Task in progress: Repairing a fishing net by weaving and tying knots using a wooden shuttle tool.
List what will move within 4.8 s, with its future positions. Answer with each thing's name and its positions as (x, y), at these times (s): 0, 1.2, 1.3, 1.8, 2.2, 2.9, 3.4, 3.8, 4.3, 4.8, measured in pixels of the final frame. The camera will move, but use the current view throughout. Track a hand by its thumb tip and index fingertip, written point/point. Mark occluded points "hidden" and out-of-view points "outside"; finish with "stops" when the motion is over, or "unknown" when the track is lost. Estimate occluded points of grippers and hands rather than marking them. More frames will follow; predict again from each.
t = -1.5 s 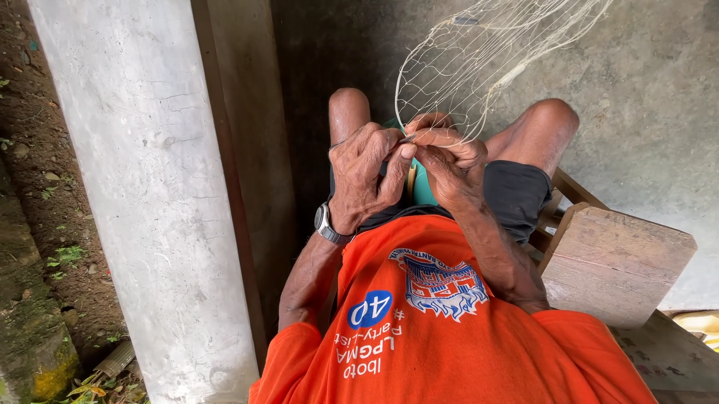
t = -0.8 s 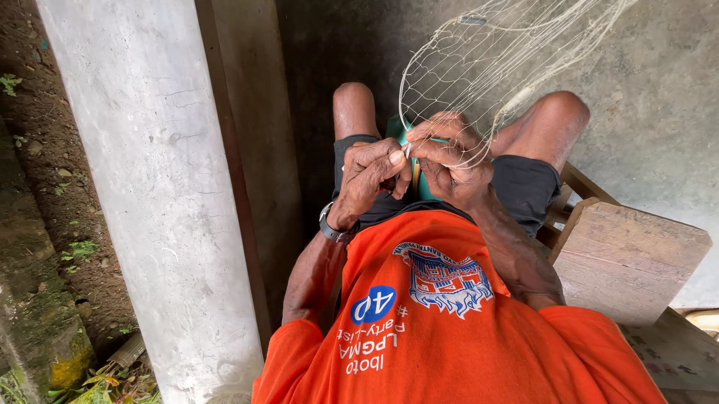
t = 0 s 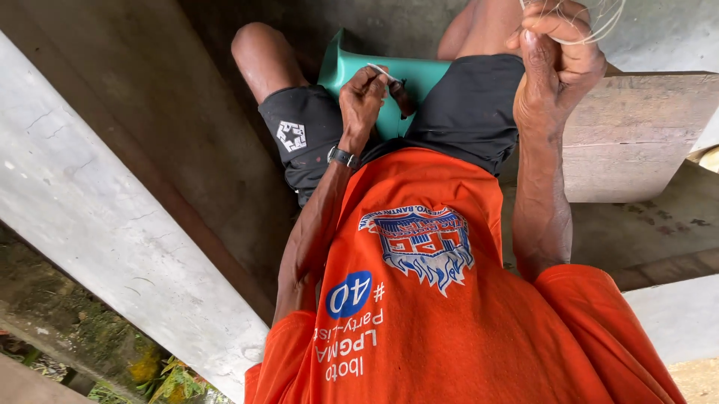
white nylon fishing net: (579, 17) outside outside outside outside outside (450, 17) (469, 25) outside outside
wooden netting shuttle: (384, 74) (318, 70) (310, 48) (299, 116) (350, 172) (166, 261) (133, 317) (328, 214) (298, 251) (219, 184)
left hand: (383, 76)/(387, 79) (303, 52)/(301, 58) (236, 38)/(241, 45) (200, 156)/(224, 155) (233, 195)/(127, 203) (194, 267)/(183, 227) (189, 305)/(174, 278) (336, 208)/(329, 205) (343, 248)/(334, 241) (287, 177)/(288, 169)
right hand: (532, 32)/(529, 27) (500, 53)/(498, 44) (500, 41)/(497, 33) (338, 150)/(322, 83) (385, 168)/(325, 121) (386, 178)/(339, 156) (362, 179)/(322, 163) (352, 169)/(331, 148) (380, 163)/(343, 151) (423, 114)/(419, 94)

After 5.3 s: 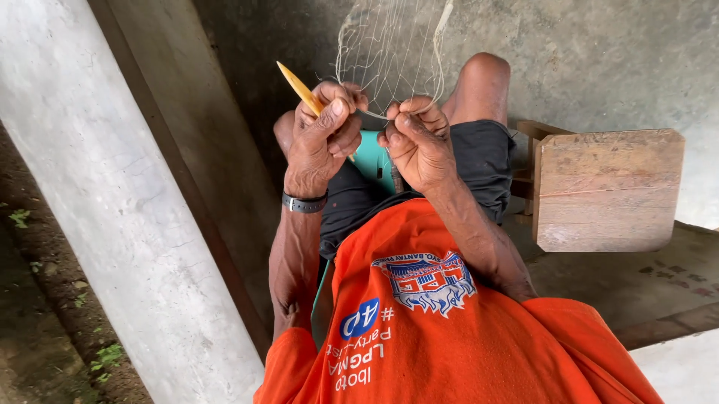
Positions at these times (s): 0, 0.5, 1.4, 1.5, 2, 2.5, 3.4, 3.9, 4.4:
white nylon fishing net: (393, 56) (403, 58) (373, 77) (373, 76) (381, 75) (388, 70) (404, 73) stops
wooden netting shuttle: (317, 109) (322, 158) (326, 178) (328, 179) (344, 185) (334, 180) (342, 178) (353, 187) (358, 187)
left hand: (340, 102)/(348, 109) (349, 136)/(354, 134) (349, 139)/(346, 144) (346, 141)/(345, 144) (357, 146)/(356, 150) (351, 141)/(351, 141) (359, 134)/(356, 136) (366, 145)/(368, 147) (371, 145)/(373, 142)
right hand: (402, 122)/(400, 108) (396, 135)/(394, 123) (377, 144)/(375, 134) (378, 144)/(376, 135) (386, 147)/(380, 137) (390, 134)/(386, 133) (379, 152)/(378, 141) (382, 160)/(378, 147) (383, 151)/(379, 146)

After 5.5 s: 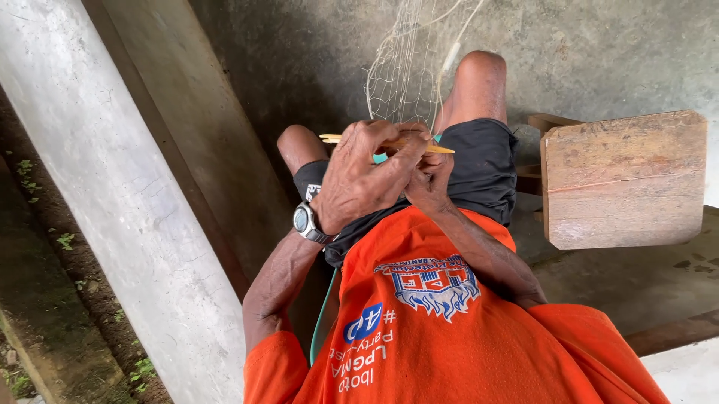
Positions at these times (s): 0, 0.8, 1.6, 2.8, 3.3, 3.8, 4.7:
white nylon fishing net: (410, 62) (407, 66) (415, 70) (416, 73) (424, 75) (354, 95) (473, 74)
wooden netting shuttle: (386, 144) (387, 211) (355, 156) (363, 194) (345, 195) (359, 233) (460, 183)
left hand: (403, 153)/(421, 145) (408, 212)/(415, 213) (361, 156)/(366, 145) (360, 212)/(373, 201) (351, 196)/(352, 181) (355, 233)/(362, 219) (474, 184)/(475, 193)
right hand: (407, 160)/(411, 166) (397, 134)/(395, 135) (396, 137)/(395, 137) (398, 143)/(398, 143) (409, 142)/(408, 140) (368, 195)/(362, 186) (451, 144)/(453, 127)

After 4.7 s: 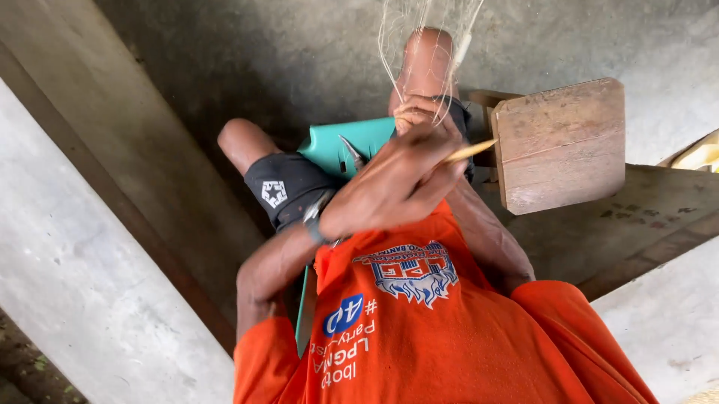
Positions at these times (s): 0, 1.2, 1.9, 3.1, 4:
white nylon fishing net: (425, 47) (389, 58) (369, 33) (381, 57) (386, 55)
wooden netting shuttle: (438, 160) (312, 156) hidden (319, 136) (390, 169)
left hand: (452, 160)/(454, 169) (344, 160)/(358, 148) outside/(687, 88) (346, 131)/(364, 127) (408, 239)/(419, 239)
right hand: (409, 122)/(409, 104) (382, 132)/(380, 135) (363, 100)/(361, 101) (383, 130)/(374, 134) (369, 136)/(362, 128)

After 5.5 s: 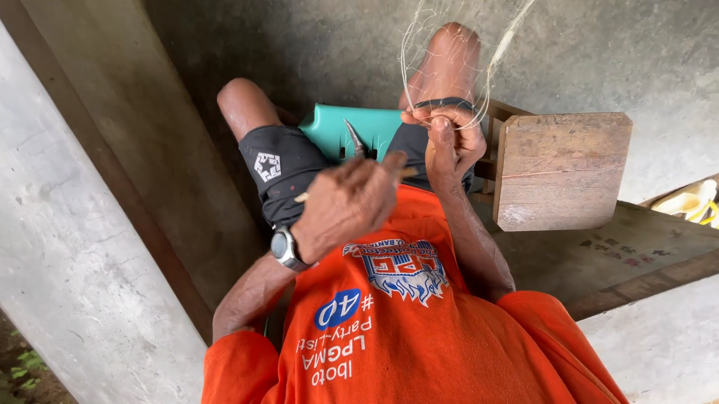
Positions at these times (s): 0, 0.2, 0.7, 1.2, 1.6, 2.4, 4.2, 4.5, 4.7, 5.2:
white nylon fishing net: (449, 56) (446, 50) (426, 48) (440, 43) (417, 51) (406, 49) (532, 23) (484, 13) (475, 13) (461, 18)
wooden netting shuttle: (357, 185) (352, 118) (383, 117) (361, 221) (358, 166) (346, 128) (427, 279) (427, 215) (420, 113) (442, 154)
left hand: (390, 184)/(396, 169) (396, 113)/(402, 122) (414, 129)/(426, 134) (373, 232)/(388, 226) (370, 169)/(379, 147) (377, 133)/(391, 134) (424, 313)/(434, 304) (361, 119)/(378, 170) (452, 96)/(481, 94) (467, 157)/(474, 152)
right hand: (440, 118)/(433, 112) (447, 127)/(436, 126) (435, 128)/(422, 132) (447, 108)/(428, 108) (458, 112)/(420, 86) (424, 131)/(398, 100) (495, 124)/(500, 120) (453, 124)/(452, 121) (449, 143)/(439, 135) (422, 143)/(426, 127)

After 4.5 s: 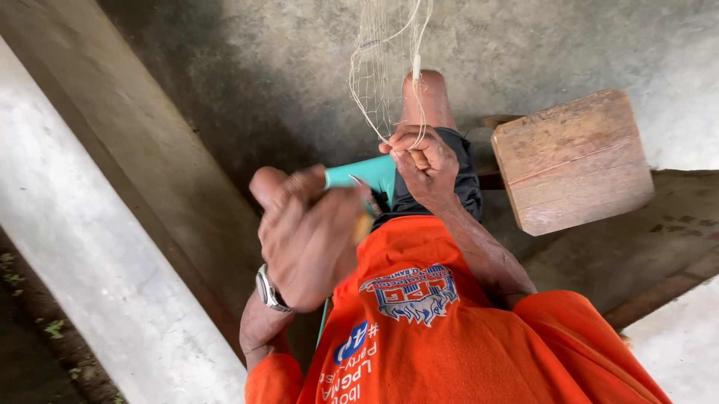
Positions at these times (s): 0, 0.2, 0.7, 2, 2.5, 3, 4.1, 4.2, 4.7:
white nylon fishing net: (388, 70) (379, 73) (376, 77) (386, 78) (410, 109) (418, 102) (379, 112) (380, 111) (399, 114)
wooden netting shuttle: (359, 228) (326, 156) (367, 179) (403, 271) (406, 242) (428, 254) (365, 178) (379, 181) (383, 238)
left hand: (287, 172)/(307, 203) (344, 138)/(368, 130) (386, 176)/(396, 171) (411, 277)/(425, 268) (423, 243)/(432, 237) (443, 252)/(460, 245) (395, 187)/(402, 183) (407, 185)/(414, 184) (399, 251)/(405, 244)
right hand: (398, 154)/(398, 151) (399, 169)/(390, 165) (383, 176)/(382, 162) (424, 151)/(411, 142) (427, 175)/(427, 165) (434, 177)/(434, 169) (412, 182)/(408, 181) (409, 180)/(404, 182) (420, 158)/(415, 158)

